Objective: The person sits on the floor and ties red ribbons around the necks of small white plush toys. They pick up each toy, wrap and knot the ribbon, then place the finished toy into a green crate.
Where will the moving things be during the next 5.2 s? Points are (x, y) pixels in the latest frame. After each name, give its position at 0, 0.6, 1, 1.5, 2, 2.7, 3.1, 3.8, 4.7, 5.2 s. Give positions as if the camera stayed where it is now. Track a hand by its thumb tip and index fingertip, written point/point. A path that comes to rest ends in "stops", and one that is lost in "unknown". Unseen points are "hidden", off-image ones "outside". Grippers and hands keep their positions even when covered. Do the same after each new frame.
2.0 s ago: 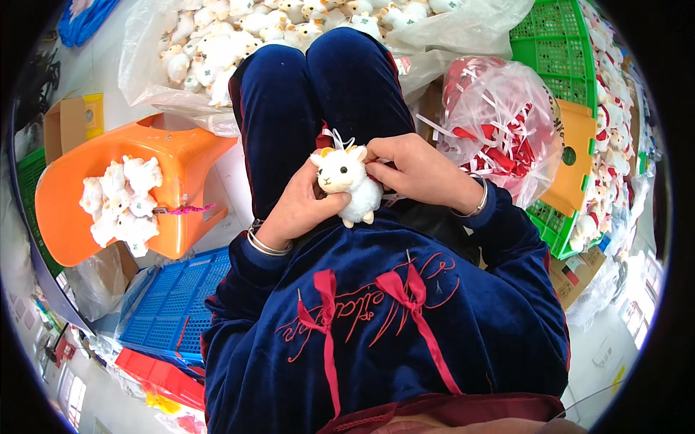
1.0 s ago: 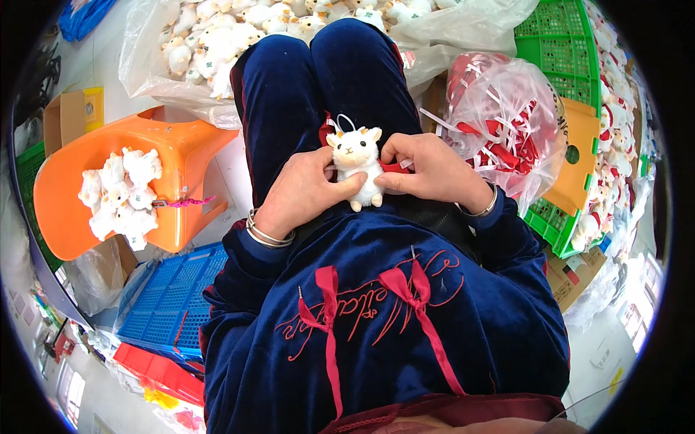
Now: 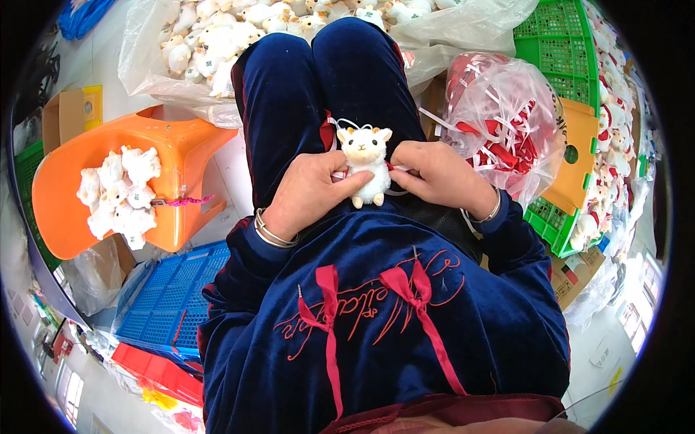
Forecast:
small white plush goat: (366, 164) (324, 104) (330, 106) (328, 105) (325, 110) (324, 113) (328, 107) (330, 112) (328, 104) (324, 106)
red cape with pale ribbon ties: (389, 168) (334, 98) (326, 105) (328, 104) (326, 95) (325, 94) (326, 88) (299, 81) (326, 91) (328, 85)
left hand: (369, 179)/(351, 175) (332, 107)/(310, 103) (334, 109)/(304, 113) (336, 107)/(310, 116) (318, 104)/(323, 102) (292, 66)/(287, 23) (321, 100)/(319, 93) (319, 95)/(319, 88) (327, 117)/(321, 109) (319, 101)/(316, 92)
right hand: (394, 175)/(405, 171) (342, 94)/(349, 90) (350, 101)/(360, 100) (343, 101)/(346, 101) (331, 105)/(331, 95) (317, 105)/(315, 101) (341, 86)/(338, 82) (294, 89)/(288, 85) (331, 67)/(349, 90) (355, 44)/(346, 67)

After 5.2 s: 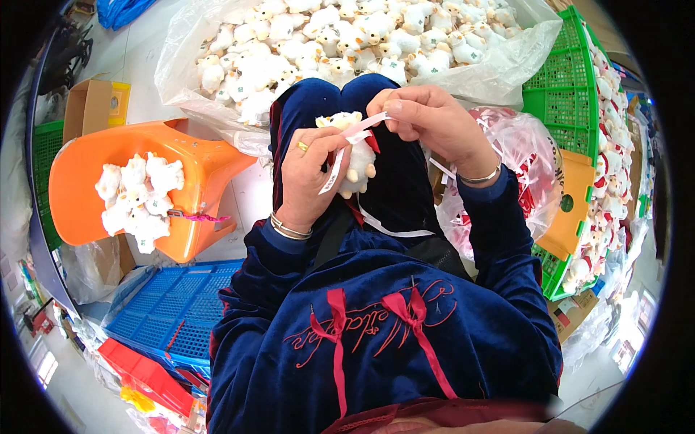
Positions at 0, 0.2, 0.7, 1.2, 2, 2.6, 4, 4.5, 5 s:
red cape with pale ribbon ties: (356, 135) (357, 133) (345, 139) (347, 147) (345, 150) (345, 144) (353, 144) (351, 141) (347, 139)
left hand: (345, 147)/(344, 139) (346, 147)/(345, 138) (341, 143)/(338, 137) (345, 155)/(340, 150) (341, 165)/(337, 159) (342, 163)/(336, 155) (345, 161)/(339, 153) (339, 159)/(336, 152) (334, 147)/(332, 140)
right hand: (385, 103)/(374, 122) (388, 116)/(375, 127) (351, 142)/(361, 137) (353, 149)/(352, 144) (371, 108)/(364, 128) (360, 150)/(361, 144) (359, 135)/(367, 141) (381, 121)/(388, 147) (359, 149)/(358, 128)

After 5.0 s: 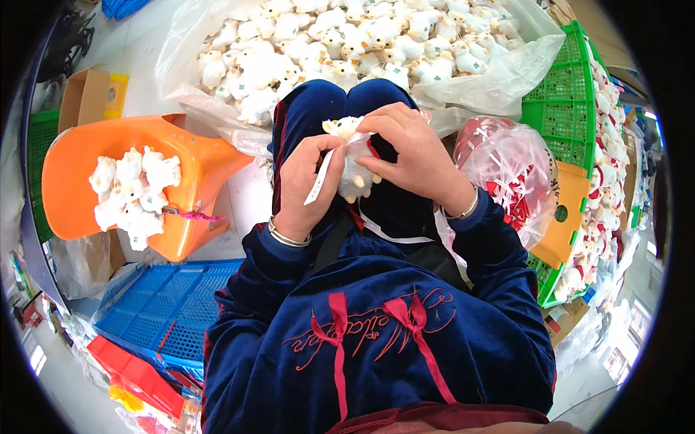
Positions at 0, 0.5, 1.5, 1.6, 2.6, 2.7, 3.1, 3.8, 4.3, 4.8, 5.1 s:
left hand: (338, 151)/(337, 143) (348, 152)/(349, 140) (345, 141)/(343, 135) (344, 141)/(342, 136) (346, 145)/(343, 139) (347, 147)/(344, 140) (353, 156)/(351, 149) (349, 158)/(350, 150) (344, 161)/(342, 154) (343, 159)/(346, 149) (338, 175)/(352, 170)
right hand: (364, 154)/(364, 132) (359, 149)/(355, 144) (384, 146)/(375, 142) (369, 161)/(365, 156) (358, 159)/(362, 154) (354, 151)/(362, 147) (351, 149)/(352, 144) (379, 143)/(387, 141) (380, 113)/(384, 139) (346, 156)/(349, 146) (353, 156)/(355, 146)

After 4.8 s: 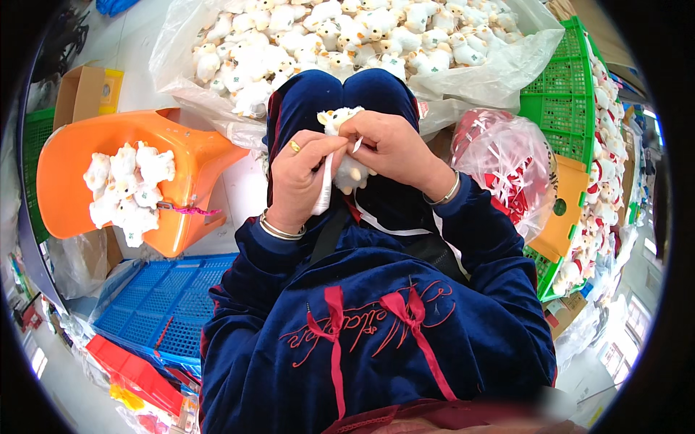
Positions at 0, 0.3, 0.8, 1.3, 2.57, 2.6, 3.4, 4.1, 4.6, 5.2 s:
red cape with pale ribbon ties: (350, 146) (348, 146) (353, 141) (357, 137) (363, 136) (364, 135) (365, 133) stops
left hand: (340, 150)/(343, 139) (335, 166)/(349, 161) (349, 148)/(350, 148) (353, 145)/(353, 142) (354, 143)/(357, 136) (353, 143)/(356, 136) (357, 137)/(359, 131) stops
right hand: (343, 147)/(346, 136) (350, 147)/(353, 137) (355, 147)/(357, 136) (358, 134)/(363, 136) (371, 129)/(378, 130) (370, 129)/(377, 128) (368, 141)/(367, 142) (364, 120)/(368, 122) (363, 136)/(360, 128) (371, 126)/(361, 125)

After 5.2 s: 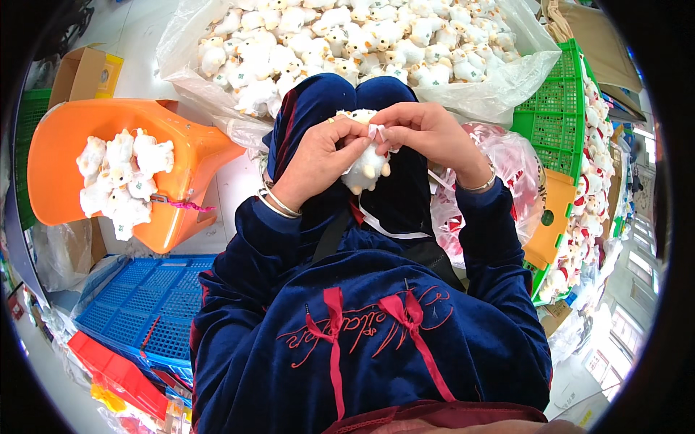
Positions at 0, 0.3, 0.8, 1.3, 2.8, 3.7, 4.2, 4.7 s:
red cape with pale ribbon ties: (375, 133) (373, 133) (370, 138) (366, 141) stops
left hand: (368, 141)/(369, 138) (366, 144)/(368, 139) (369, 147)/(365, 141) (368, 138)/(368, 138) (364, 144)/(363, 144) (358, 144)/(358, 143) (360, 142)/(356, 143) (351, 142)/(349, 141)
right hand: (382, 131)/(372, 129) (379, 129)/(376, 129) (374, 125)/(376, 125) (374, 139)/(372, 136) (372, 148)/(375, 141) stops

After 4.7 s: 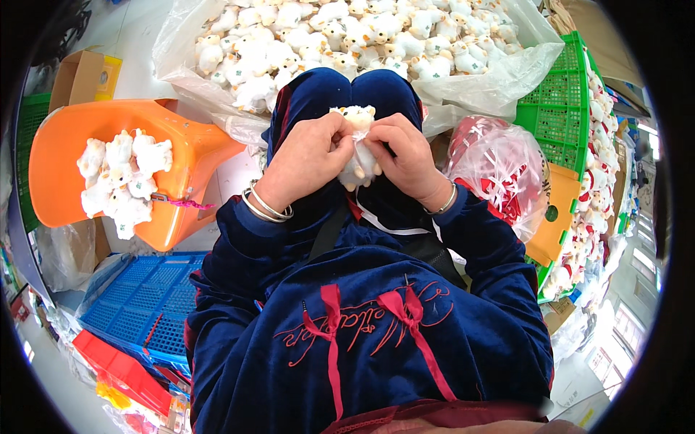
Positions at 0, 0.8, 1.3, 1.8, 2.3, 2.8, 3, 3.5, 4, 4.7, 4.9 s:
left hand: (347, 138)/(346, 136) (350, 142)/(341, 150) (339, 149)/(330, 141) (344, 147)/(342, 146) (350, 154)/(340, 148) (351, 135)/(346, 130) (351, 135)/(347, 132) (350, 138)/(342, 140) stops
right hand: (368, 144)/(371, 135) (382, 149)/(385, 140) (373, 149)/(375, 137) (372, 141)/(374, 138) (373, 131)/(375, 132) (379, 131)/(380, 133) (376, 135)/(378, 137) (361, 152)/(363, 132) (360, 145)/(363, 139) (361, 181)/(356, 169) (355, 183)/(350, 168)

